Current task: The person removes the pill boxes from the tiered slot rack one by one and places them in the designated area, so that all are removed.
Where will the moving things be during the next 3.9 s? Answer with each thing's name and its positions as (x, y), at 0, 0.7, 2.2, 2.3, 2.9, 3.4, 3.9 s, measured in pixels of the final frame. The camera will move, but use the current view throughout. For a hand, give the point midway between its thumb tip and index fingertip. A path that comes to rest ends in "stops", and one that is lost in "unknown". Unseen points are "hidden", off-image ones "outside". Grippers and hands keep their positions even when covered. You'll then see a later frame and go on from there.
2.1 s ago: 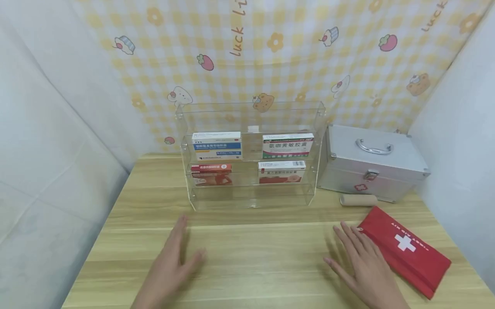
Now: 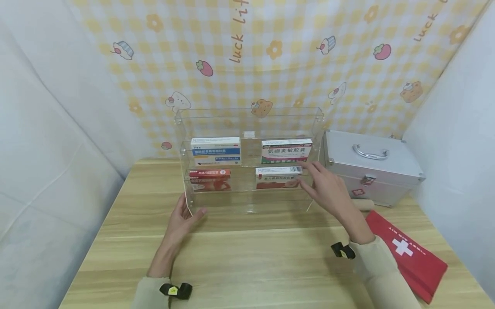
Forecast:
white and red pill box: (278, 178) (278, 178) (285, 165) (286, 165) (293, 166) (292, 210) (291, 229)
right hand: (296, 172) (296, 173) (307, 158) (308, 157) (316, 157) (311, 196) (306, 217)

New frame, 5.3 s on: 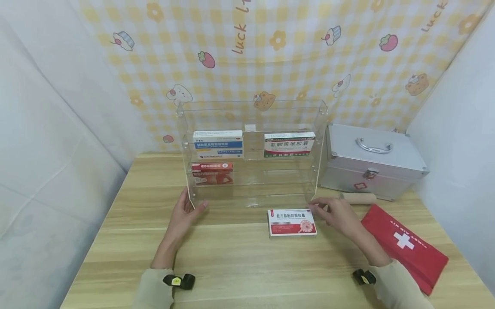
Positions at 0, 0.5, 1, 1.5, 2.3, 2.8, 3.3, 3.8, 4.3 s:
red pill box: (213, 174) (213, 174) (213, 174) (213, 174) (212, 175) (212, 175) (212, 172) (210, 158) (211, 170)
right hand: (308, 208) (299, 191) (252, 171) (226, 167) (223, 171) (224, 170) (224, 166) (225, 153) (230, 162)

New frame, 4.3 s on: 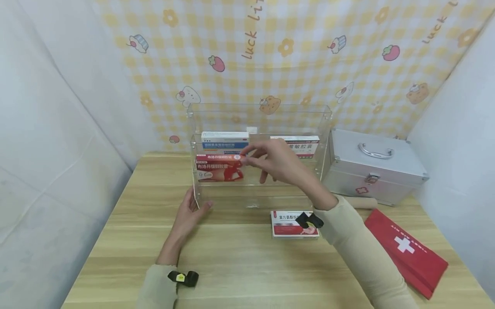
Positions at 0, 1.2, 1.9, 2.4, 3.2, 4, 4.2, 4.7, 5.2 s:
red pill box: (220, 168) (235, 225) stops
right hand: (238, 161) (247, 215) (246, 212) (246, 212) (296, 163) (310, 141) stops

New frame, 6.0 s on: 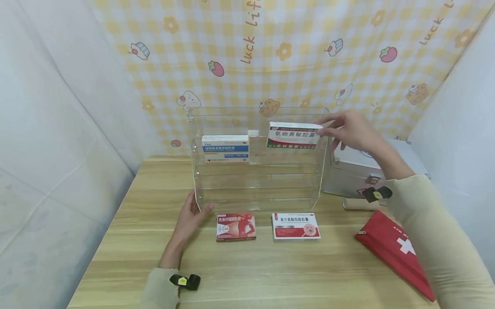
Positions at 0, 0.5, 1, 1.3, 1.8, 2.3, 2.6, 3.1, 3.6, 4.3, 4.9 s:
white, green and pink pill box: (294, 136) (299, 129) (303, 150) (302, 178) (299, 210) (302, 245) (303, 260) stops
right hand: (315, 128) (322, 120) (328, 143) (327, 173) (322, 204) (324, 237) (323, 250) (321, 252) (319, 250) (320, 251) (310, 220)

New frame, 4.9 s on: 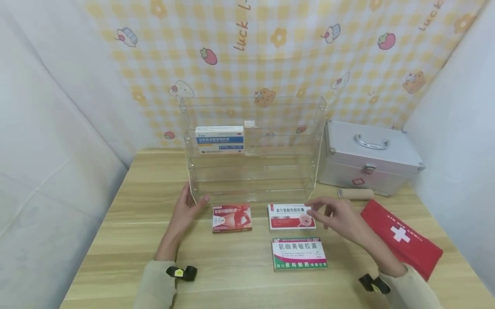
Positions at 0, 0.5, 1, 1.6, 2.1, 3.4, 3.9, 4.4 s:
white and blue pill box: (220, 140) (220, 140) (220, 140) (221, 140) (221, 140) (225, 126) (237, 197) (238, 222)
right hand: (306, 212) (256, 152) (234, 131) (234, 131) (235, 131) (247, 117) (256, 188) (256, 213)

